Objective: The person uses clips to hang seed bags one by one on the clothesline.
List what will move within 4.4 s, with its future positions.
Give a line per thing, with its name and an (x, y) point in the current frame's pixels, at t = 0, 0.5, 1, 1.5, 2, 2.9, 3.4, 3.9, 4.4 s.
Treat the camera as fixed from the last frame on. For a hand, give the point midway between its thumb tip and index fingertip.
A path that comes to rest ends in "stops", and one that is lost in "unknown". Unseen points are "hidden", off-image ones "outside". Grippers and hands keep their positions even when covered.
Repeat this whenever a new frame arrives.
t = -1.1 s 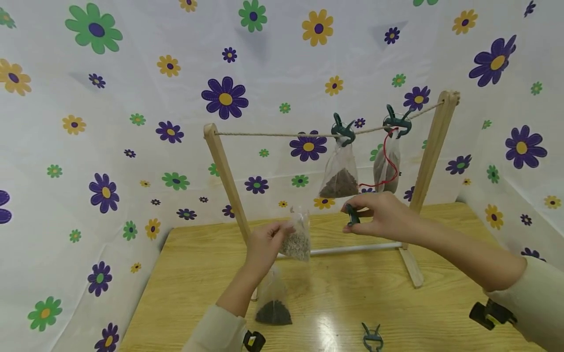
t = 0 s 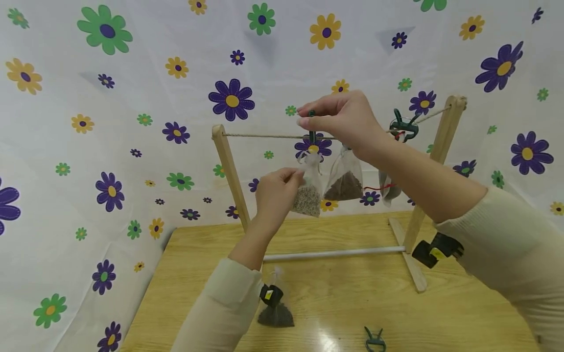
mesh bag of pale seeds: (308, 192) (309, 176) (305, 178) (304, 180) (310, 185) stops
green plastic clip: (312, 127) (307, 130) (311, 138) (306, 133) (303, 142) stops
left hand: (294, 172) (296, 157) (295, 155) (293, 161) (293, 172) (279, 229) (268, 248) (267, 270) (269, 281)
right hand: (291, 121) (286, 123) (289, 134) (295, 134) (322, 171) (338, 233) (351, 263) (363, 297) (364, 324)

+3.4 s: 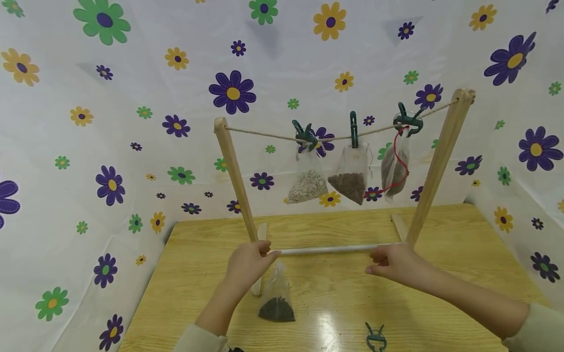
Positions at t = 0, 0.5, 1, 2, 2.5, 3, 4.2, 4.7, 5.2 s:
mesh bag of black seeds: (277, 300) (277, 300) (279, 301) (279, 303) (280, 290) (280, 264) (272, 209) (274, 192) (272, 184)
green plastic clip: (376, 337) (376, 337) (377, 340) (363, 300) (352, 280) (347, 245) (318, 164) (285, 118) (265, 125)
left hand: (269, 243) (267, 265) (269, 276) (273, 282) (274, 275) (272, 251) (263, 194) (265, 173) (265, 165)
right hand: (352, 259) (363, 293) (365, 320) (350, 301) (334, 280) (328, 247) (301, 172) (269, 131) (248, 124)

